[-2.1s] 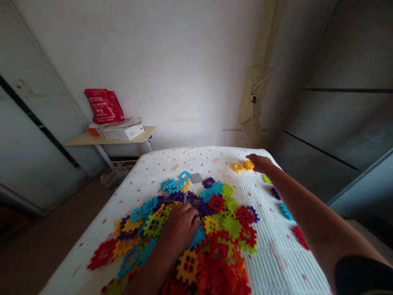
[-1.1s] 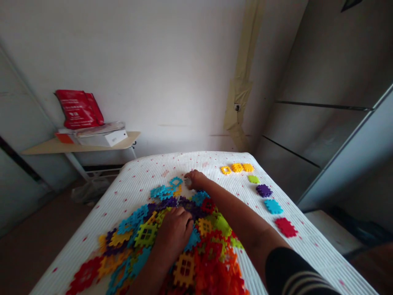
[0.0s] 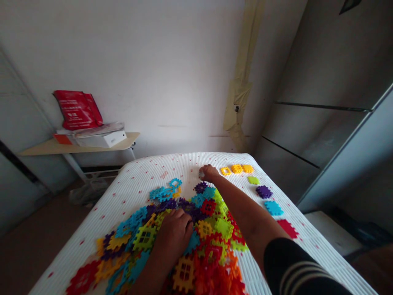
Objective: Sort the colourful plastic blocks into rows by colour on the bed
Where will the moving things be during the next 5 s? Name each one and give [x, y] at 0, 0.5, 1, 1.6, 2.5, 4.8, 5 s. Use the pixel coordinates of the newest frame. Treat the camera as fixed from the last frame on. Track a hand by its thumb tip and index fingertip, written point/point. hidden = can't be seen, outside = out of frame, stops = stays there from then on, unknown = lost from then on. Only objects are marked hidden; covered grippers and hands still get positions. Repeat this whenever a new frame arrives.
pile of colourful plastic blocks: [187, 244] [187, 244] [187, 244] [183, 254] [166, 274] [171, 266] [171, 266]
left hand: [189, 222]/[190, 226] [189, 222]/[190, 227] [189, 222]/[191, 227] [187, 221]/[190, 228] [97, 260]/[97, 243] [102, 251]/[107, 246] [105, 251]/[109, 248]
right hand: [202, 179]/[200, 173] [202, 181]/[198, 174] [202, 180]/[196, 173] [229, 204]/[226, 195] [205, 206]/[203, 200] [240, 218]/[229, 204] [239, 217]/[230, 203]

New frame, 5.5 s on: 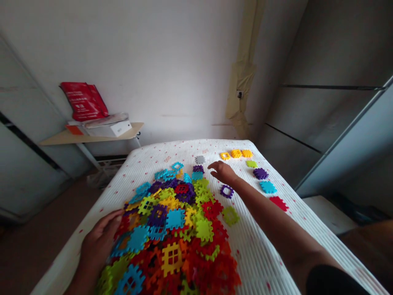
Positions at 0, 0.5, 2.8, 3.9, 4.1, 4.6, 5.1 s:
purple window block: [198, 169] [197, 170] [248, 175] stops
right hand: [213, 173]/[207, 169] [201, 173]/[197, 168] [246, 177]/[238, 167] [226, 186]/[219, 183] [236, 192]/[230, 191] [237, 191]/[230, 189] [240, 188]/[233, 186]

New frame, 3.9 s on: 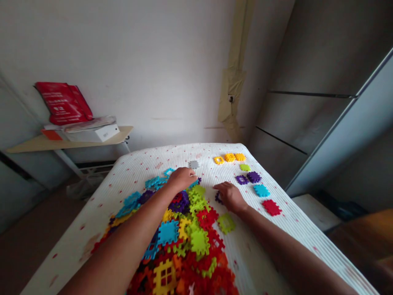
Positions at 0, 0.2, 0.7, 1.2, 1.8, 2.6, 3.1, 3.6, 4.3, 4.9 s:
purple open-frame block: [199, 180] [200, 178] [199, 171] [200, 174] [216, 187] [223, 190] [226, 195] [223, 195] stops
left hand: [196, 178]/[194, 178] [203, 182]/[196, 177] [202, 177]/[200, 169] [203, 182]/[203, 168] [215, 185]/[216, 179] [219, 189]/[222, 189] [225, 198]/[226, 196] [211, 194]/[218, 190] [213, 193]/[218, 188] [211, 192]/[216, 186]
right hand: [221, 191]/[213, 189] [231, 197]/[225, 196] [232, 197]/[225, 195] [235, 193]/[228, 191] [236, 192]/[230, 188] [239, 194]/[231, 188] [238, 193]/[231, 188] [223, 201]/[227, 190] [221, 204]/[223, 189] [224, 203]/[222, 187]

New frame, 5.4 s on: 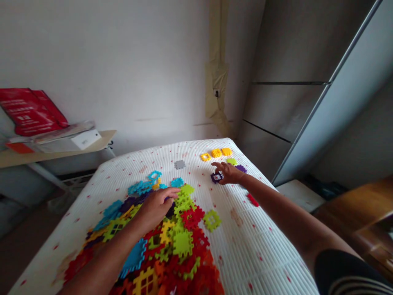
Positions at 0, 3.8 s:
right hand: [222, 182]/[212, 166] [266, 224]/[272, 216]

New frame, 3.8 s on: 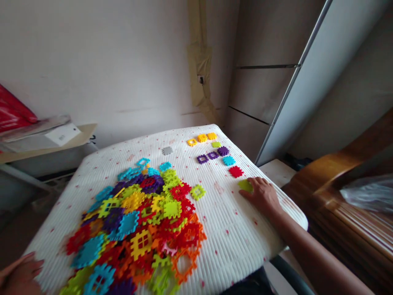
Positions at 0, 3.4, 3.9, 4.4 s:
right hand: [242, 190]/[247, 184] [187, 197]/[177, 182] [192, 198]/[184, 178] [192, 191]/[184, 186]

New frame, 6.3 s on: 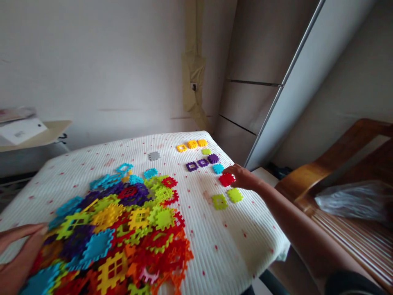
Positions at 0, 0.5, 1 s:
right hand: [232, 183]/[222, 175] [228, 185]/[221, 178] [223, 180]/[214, 173]

